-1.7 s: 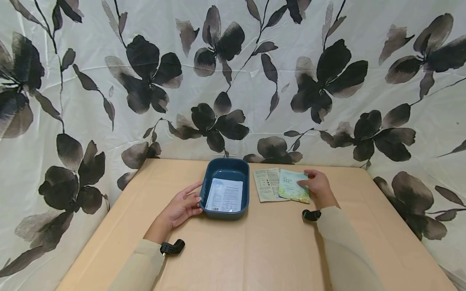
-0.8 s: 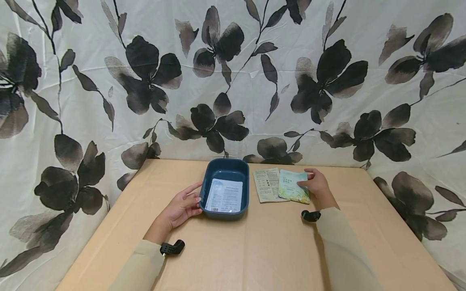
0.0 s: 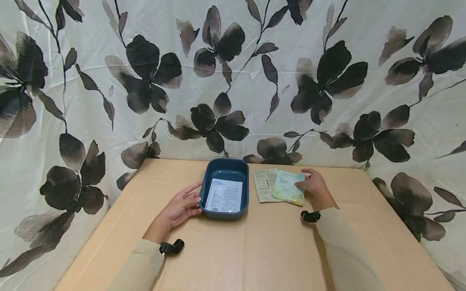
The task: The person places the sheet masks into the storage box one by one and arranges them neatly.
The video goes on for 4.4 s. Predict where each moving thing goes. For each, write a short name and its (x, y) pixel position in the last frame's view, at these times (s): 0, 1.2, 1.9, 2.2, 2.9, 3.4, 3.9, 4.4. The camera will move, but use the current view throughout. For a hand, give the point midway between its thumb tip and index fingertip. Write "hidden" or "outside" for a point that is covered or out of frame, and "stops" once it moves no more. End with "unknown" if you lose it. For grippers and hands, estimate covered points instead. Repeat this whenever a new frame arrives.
light green floral sheet mask packet: (289, 188) (287, 188) (284, 186) (280, 184) (269, 182) (260, 183) (249, 184) (241, 187)
right hand: (299, 178) (295, 178) (293, 176) (288, 174) (278, 170) (268, 170) (256, 171) (247, 173)

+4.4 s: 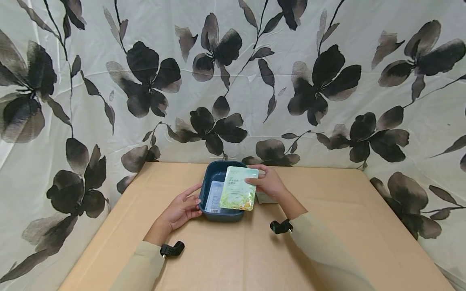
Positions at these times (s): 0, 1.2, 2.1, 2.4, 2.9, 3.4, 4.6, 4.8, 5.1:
light green floral sheet mask packet: (240, 188) (228, 191) (223, 194) (223, 194) (223, 195) (221, 198) stops
right hand: (246, 174) (232, 175) (231, 179) (232, 180) (234, 180) (238, 180) (263, 173) (266, 173) (269, 173)

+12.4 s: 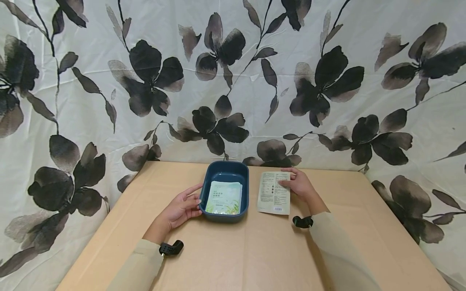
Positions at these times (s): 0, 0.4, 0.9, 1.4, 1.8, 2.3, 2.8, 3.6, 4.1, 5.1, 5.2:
pale sheet mask packet with printed text: (275, 193) (274, 193) (274, 190) (269, 187) (260, 187) (248, 187) (238, 187) (228, 187) (226, 190) stops
right hand: (280, 177) (280, 177) (281, 174) (276, 170) (267, 170) (255, 170) (244, 170) (234, 169) (231, 173) (233, 176) (233, 177)

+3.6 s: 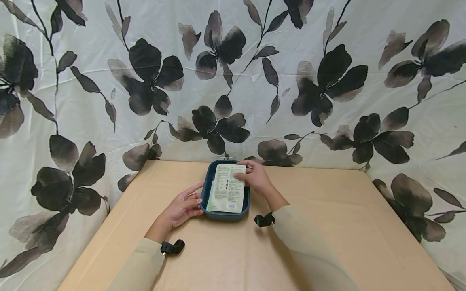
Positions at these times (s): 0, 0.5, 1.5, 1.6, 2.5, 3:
right hand: (234, 170) (231, 174) (232, 177) (233, 178) (237, 179) (237, 178)

